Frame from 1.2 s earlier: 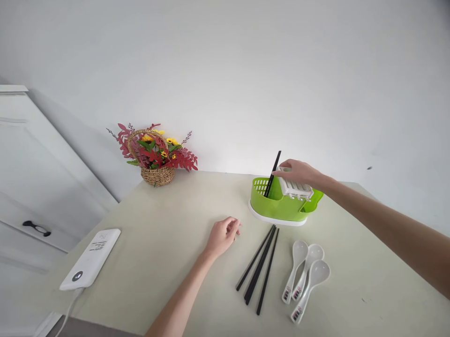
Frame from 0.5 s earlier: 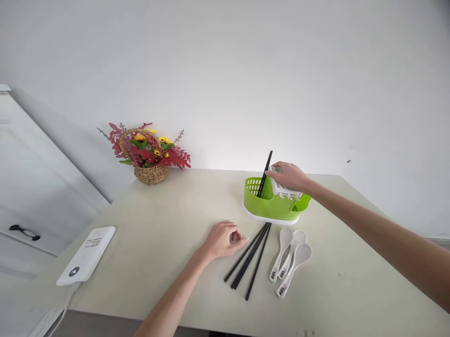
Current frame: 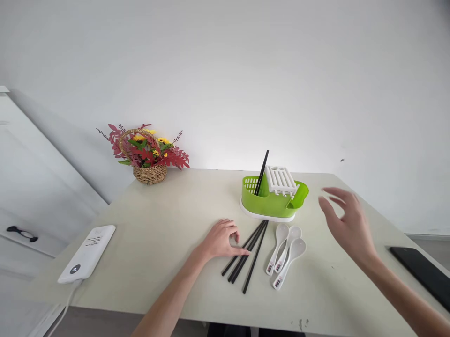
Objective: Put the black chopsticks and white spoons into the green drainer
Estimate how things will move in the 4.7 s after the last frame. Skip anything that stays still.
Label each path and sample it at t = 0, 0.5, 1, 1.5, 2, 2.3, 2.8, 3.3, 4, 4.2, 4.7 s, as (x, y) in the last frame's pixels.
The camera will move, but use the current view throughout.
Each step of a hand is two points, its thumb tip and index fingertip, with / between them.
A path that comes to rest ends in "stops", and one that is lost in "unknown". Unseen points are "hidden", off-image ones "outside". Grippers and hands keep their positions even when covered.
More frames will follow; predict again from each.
pair of black chopsticks: (245, 250) (240, 245) (232, 239) (237, 235) (245, 222) (237, 214) (232, 217) (236, 224) (254, 247) (258, 253) (259, 253)
left hand: (250, 257)/(235, 244) (246, 250)/(238, 242) (230, 242)/(230, 241) (232, 240)/(230, 246) (245, 228)/(244, 231) (242, 226)/(239, 226) (237, 229)/(234, 227) (244, 230)/(240, 228) (263, 251)/(261, 252) (251, 240)/(252, 242) (251, 240)/(250, 242)
right hand: (321, 200)/(324, 190) (337, 260)/(338, 254) (342, 263)/(342, 259) (341, 262)/(339, 259) (341, 263)/(339, 260) (340, 263)/(338, 261) (340, 264)/(337, 260) (325, 266)/(321, 259) (294, 290)/(295, 308) (301, 294)/(297, 307) (302, 300)/(287, 293)

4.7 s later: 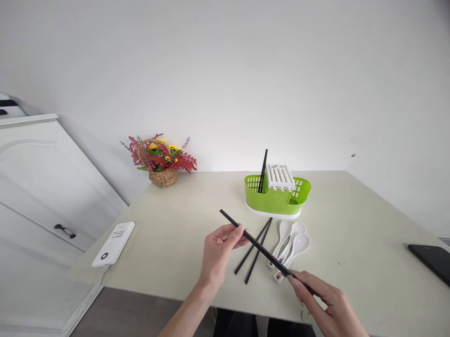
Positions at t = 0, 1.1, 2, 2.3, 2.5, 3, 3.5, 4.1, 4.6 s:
pair of black chopsticks: (255, 242) (223, 218) (238, 162) (252, 167) (255, 169) (258, 169) stops
pair of black chopsticks: (256, 248) (256, 248) (256, 248) (256, 248) (256, 248) (256, 248) (256, 248) (255, 248) (256, 227)
left hand: (244, 228)/(246, 232) (203, 208)/(203, 208) (237, 155)/(232, 155) (258, 161)/(252, 163) (263, 163)/(256, 166) (265, 164)/(261, 164) (228, 175)/(229, 181) (253, 240)/(251, 238) (250, 239)/(252, 240)
right hand: (292, 283)/(283, 279) (329, 278)/(320, 282) (333, 267)/(328, 271) (332, 267)/(327, 273) (332, 266)/(326, 271) (326, 265)/(325, 275) stops

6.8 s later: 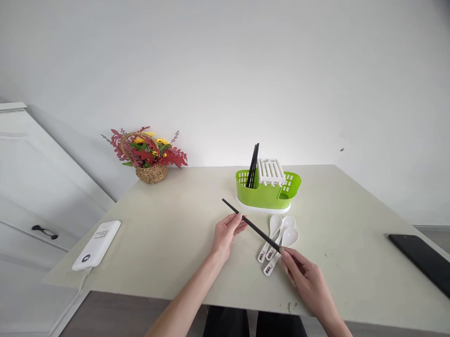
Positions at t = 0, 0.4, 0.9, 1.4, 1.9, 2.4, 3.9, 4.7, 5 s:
pair of black chopsticks: (252, 225) (251, 224) (250, 223) (218, 185) (241, 154) (247, 161) (242, 163) stops
white spoon: (283, 247) (283, 247) (283, 247) (283, 247) (283, 247) (283, 247) (280, 249) (285, 222) (262, 161)
left hand: (243, 215)/(244, 216) (241, 214)/(243, 215) (240, 213)/(242, 216) (205, 179)/(203, 180) (242, 149)/(236, 150) (250, 161)/(245, 163) (223, 211)/(224, 219) stops
right hand: (281, 255)/(276, 251) (281, 255)/(275, 253) (282, 250)/(275, 253) (281, 252)/(278, 244) (280, 253)/(274, 246) (278, 251)/(272, 247) (295, 235)/(301, 237) (297, 202)/(303, 212) (279, 144)/(285, 154)

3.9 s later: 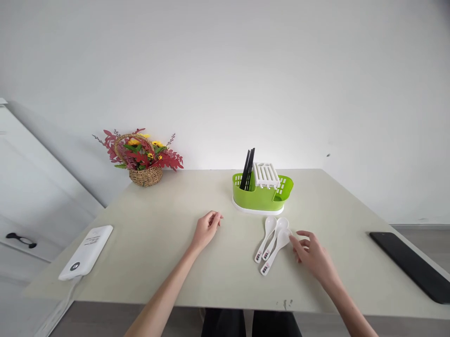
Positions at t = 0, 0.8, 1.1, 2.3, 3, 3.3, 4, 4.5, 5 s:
white spoon: (276, 250) (282, 223) (262, 166) (233, 184) (231, 180) stops
white spoon: (275, 236) (275, 236) (275, 236) (275, 236) (275, 236) (275, 236) (275, 236) (275, 237) (284, 242)
right hand: (290, 236)/(295, 237) (292, 204)/(297, 213) (276, 150)/(281, 159) (231, 182)/(235, 184) (231, 179)/(235, 180) (231, 180)/(235, 180) (276, 208)/(288, 216) (283, 226)/(284, 225) (289, 223)/(298, 231)

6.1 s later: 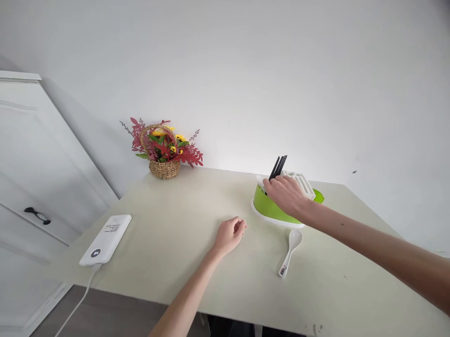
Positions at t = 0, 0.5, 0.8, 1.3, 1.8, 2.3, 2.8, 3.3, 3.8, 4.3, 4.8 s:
white spoon: (291, 251) (291, 251) (291, 251) (291, 251) (286, 250) (298, 177) (274, 187) (270, 192) (325, 187) stops
green utensil drainer: (285, 203) (285, 203) (285, 203) (285, 203) (285, 203) (285, 203) (285, 203) (285, 203) (286, 201) (292, 200) (318, 197)
right hand: (279, 192)/(270, 191) (265, 184)/(265, 186) (276, 184)/(273, 181) (308, 231)/(308, 227) (294, 229)/(299, 238) (322, 171)/(318, 172) (283, 188)/(279, 190) (281, 192)/(277, 198) (288, 200)/(281, 184) (300, 201)/(296, 179) (331, 198)/(330, 178)

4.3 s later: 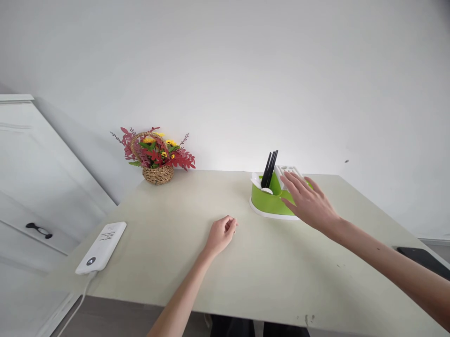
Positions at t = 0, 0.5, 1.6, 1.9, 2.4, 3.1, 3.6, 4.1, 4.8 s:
green utensil drainer: (281, 196) (308, 191) (326, 186) stops
left hand: (237, 220)/(238, 230) (237, 220)/(238, 229) (237, 220)/(238, 228) (236, 220)/(238, 228) (237, 220)/(238, 228) (237, 220)/(238, 228) (232, 218)/(233, 224) (232, 226)/(226, 212) (232, 226)/(226, 213)
right hand: (287, 196)/(280, 175) (318, 191)/(316, 171) (301, 234)/(297, 215) (315, 204)/(316, 191) (309, 206)/(308, 195) (293, 226)/(294, 214) unknown

